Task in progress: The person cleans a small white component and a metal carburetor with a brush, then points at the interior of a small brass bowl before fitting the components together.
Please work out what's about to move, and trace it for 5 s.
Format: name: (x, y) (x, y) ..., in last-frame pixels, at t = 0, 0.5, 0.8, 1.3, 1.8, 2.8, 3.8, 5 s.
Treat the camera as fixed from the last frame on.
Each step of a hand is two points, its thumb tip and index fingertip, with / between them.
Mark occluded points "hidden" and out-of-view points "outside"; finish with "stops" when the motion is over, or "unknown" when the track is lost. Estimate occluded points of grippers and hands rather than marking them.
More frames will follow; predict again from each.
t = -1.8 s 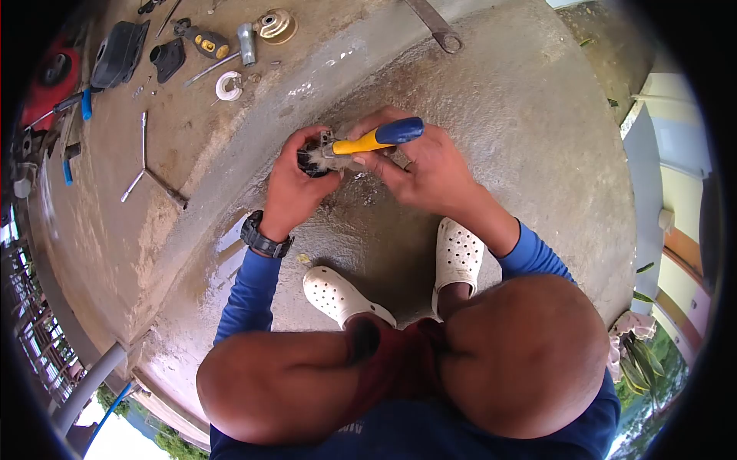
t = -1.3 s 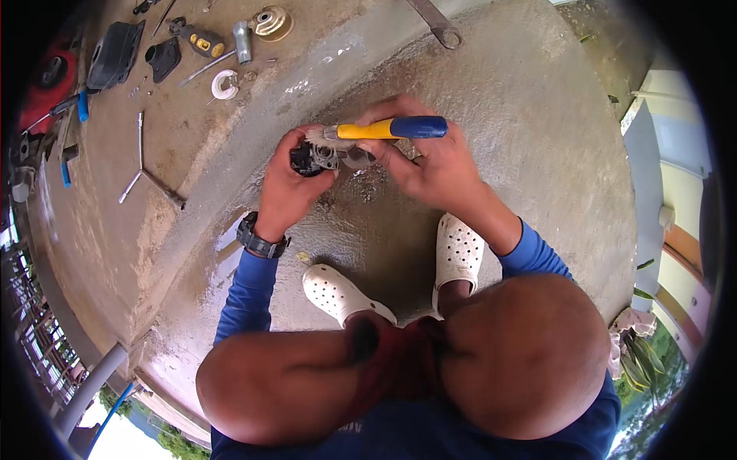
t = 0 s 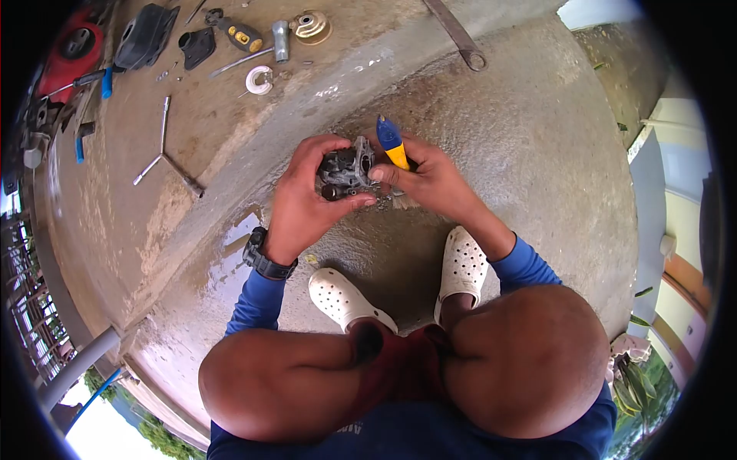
yellow and blue paintbrush: (396, 154) (396, 156) (399, 161) (401, 159) (404, 162) (384, 211) (398, 195) (424, 143)
left hand: (363, 193)/(344, 139) (333, 169)/(333, 137) (337, 173)/(339, 141) (336, 172)/(340, 146) (329, 163)/(330, 147) (325, 162)/(340, 143) (328, 164)/(343, 148) (328, 165)/(326, 152)
right hand: (372, 170)/(368, 144) (363, 169)/(369, 157) (367, 174)/(373, 162) (369, 168)/(373, 161) (374, 171)/(367, 134) (400, 190)/(350, 172) (382, 188)/(367, 174) (405, 130)/(416, 128)

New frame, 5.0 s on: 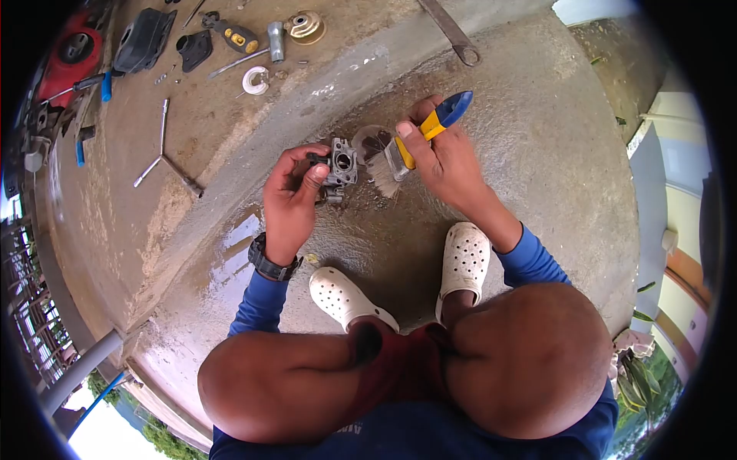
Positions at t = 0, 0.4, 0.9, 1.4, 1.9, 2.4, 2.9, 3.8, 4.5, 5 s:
metal carburetor: (336, 168) (331, 169) (331, 173) (333, 179) (335, 176) (335, 172) (326, 173) (327, 165) (314, 166) (320, 156)
yellow and blue paintbrush: (419, 138) (397, 136) (381, 144) (378, 146) (390, 135) (383, 130) (392, 126) (394, 148) (398, 135) (406, 122)
left hand: (325, 163)/(322, 150) (312, 157)/(317, 150) (310, 154)/(318, 152) (310, 155)/(319, 156) (313, 154)/(315, 152) (316, 156)/(318, 157) (305, 158)/(311, 142) (302, 143)/(323, 144) (286, 152)/(319, 152) (301, 156)/(316, 155)
right hand: (400, 125)/(411, 124) (376, 144)/(390, 133) (376, 159)/(380, 138) (376, 153)/(377, 129) (390, 141)/(396, 118) (384, 136)/(382, 118) (400, 130)/(408, 111) (390, 158)/(405, 134) (405, 139)/(413, 122) (405, 128)/(417, 108)

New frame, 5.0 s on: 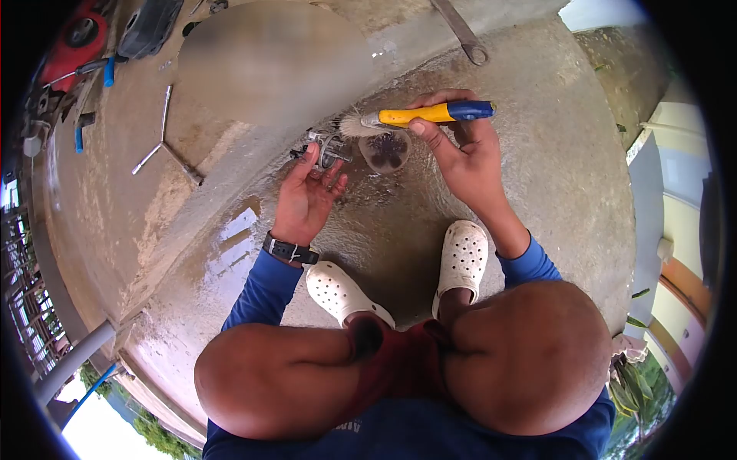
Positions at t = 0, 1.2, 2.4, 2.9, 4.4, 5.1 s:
metal carburetor: (324, 148) (321, 159) (335, 160) (349, 147) (369, 194) (377, 184)
yellow and blue paintbrush: (415, 116) (416, 113) (403, 137) (474, 113) (455, 120) (455, 120)
small clear plastic cup: (385, 151) (385, 151) (381, 151) (452, 130) hidden hidden
left hand: (305, 147)/(320, 147) (298, 151)/(333, 143) (351, 170)/(316, 128) (366, 165)/(333, 114) (253, 127)/(327, 106) (251, 129)/(317, 106)
right hand: (414, 122)/(426, 103) (410, 116)/(428, 106) (402, 153)/(416, 139) (475, 126)/(482, 117) (349, 222)/(336, 161) (349, 218)/(342, 162)

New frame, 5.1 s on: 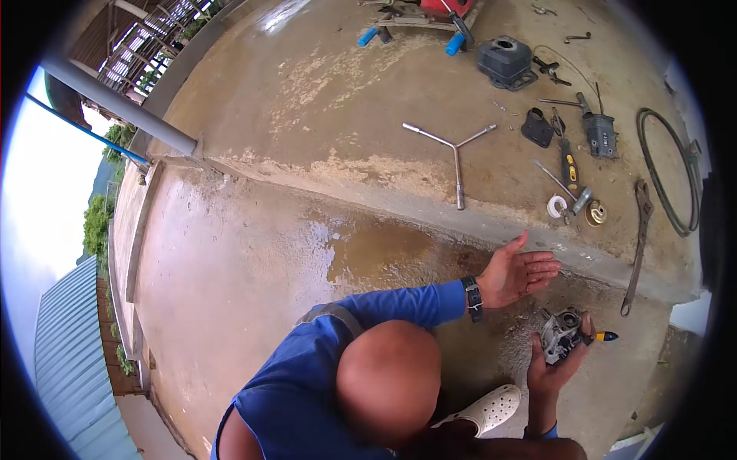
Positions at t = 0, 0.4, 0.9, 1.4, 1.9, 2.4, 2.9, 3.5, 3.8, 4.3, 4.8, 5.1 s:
metal carburetor: (562, 333) (531, 324) (562, 329) (535, 321) (565, 314) (558, 321) (578, 317) (556, 318) (575, 320) (547, 315) (554, 316) (539, 312)
left hand: (526, 230)/(554, 258) (535, 223)/(561, 254) (527, 222)/(552, 247) (539, 225)/(555, 250) (553, 340)/(580, 294) (550, 339)/(575, 297) (549, 305)/(565, 285) (536, 249)/(566, 282) (532, 249)/(565, 285) (536, 246)/(569, 281) (533, 240)/(568, 274) (536, 245)/(572, 279)
right hand: (523, 333)/(566, 310) (510, 330)/(540, 300) (529, 332)/(565, 311) (519, 329)/(552, 303) (580, 327)/(560, 298) (570, 335)/(555, 303) (588, 323)/(586, 302) (532, 331)/(582, 293) (541, 332)/(601, 290) (535, 330)/(579, 296) (565, 355)/(608, 325) (530, 325)/(577, 293)

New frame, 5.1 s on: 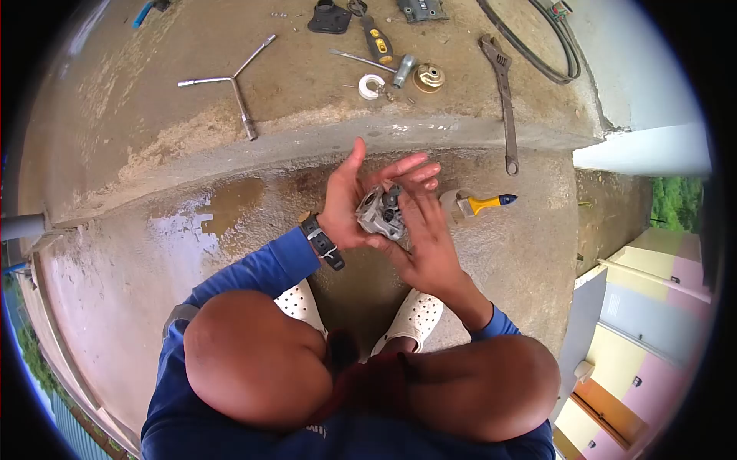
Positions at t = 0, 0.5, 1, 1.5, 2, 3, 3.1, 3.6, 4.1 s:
metal carburetor: (385, 213) (554, 244) (459, 191) (455, 198) (457, 197) (446, 193) (446, 195) (437, 206) (435, 212)
left hand: (353, 138)/(422, 158) (354, 138)/(416, 158) (379, 146)/(424, 163) (382, 155)/(428, 172) (380, 156)/(426, 172) (416, 205)/(421, 187) (413, 203)/(415, 189) (411, 193)/(403, 199) (412, 213)/(406, 212)
right hand: (383, 231)/(426, 172) (485, 251)/(530, 194) (497, 190)/(449, 170) (491, 199)/(444, 177) (491, 198)/(445, 177) (445, 203)/(444, 175) (439, 207)/(446, 175) (417, 229)/(444, 180) (418, 237)/(442, 186)

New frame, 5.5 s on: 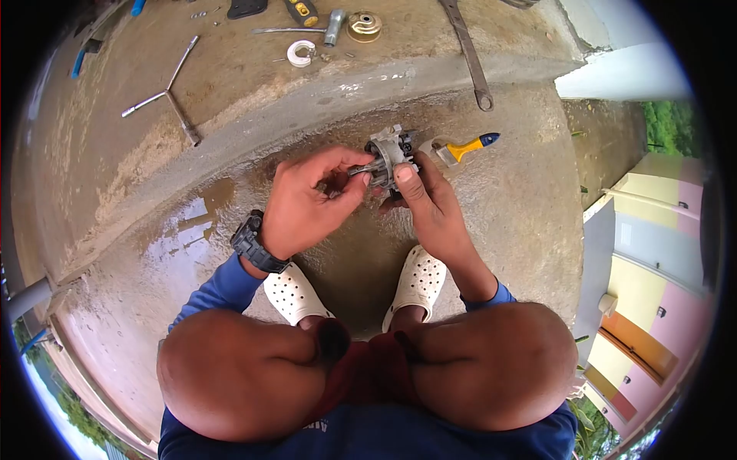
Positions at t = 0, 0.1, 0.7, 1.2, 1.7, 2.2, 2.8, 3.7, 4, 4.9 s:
metal carburetor: (389, 159) (389, 159) (381, 162) (384, 160) (384, 169) (379, 166) (374, 174) (367, 179) (366, 177) (358, 173)
yellow and blue paintbrush: (466, 147) (466, 147) (466, 147) (466, 147) (466, 147) (466, 147) (466, 147) (460, 147) (493, 151) (443, 161)
left hand: (362, 177)/(366, 156) (361, 176)/(364, 157) (362, 176)/(359, 167) (360, 179)/(362, 159) (373, 185)/(377, 170) (365, 181)/(365, 171) (371, 177)/(358, 147) (374, 194)/(371, 153) (372, 192)/(370, 153) (362, 186)/(352, 150)
right hand: (401, 162)/(386, 149) (399, 163)/(390, 148) (388, 163)/(386, 154) (387, 165)/(390, 155) (395, 153)/(378, 166) (386, 159)/(377, 161) (399, 153)/(363, 168) (457, 146)/(471, 143) (486, 149)/(494, 149) (443, 158)/(453, 152)

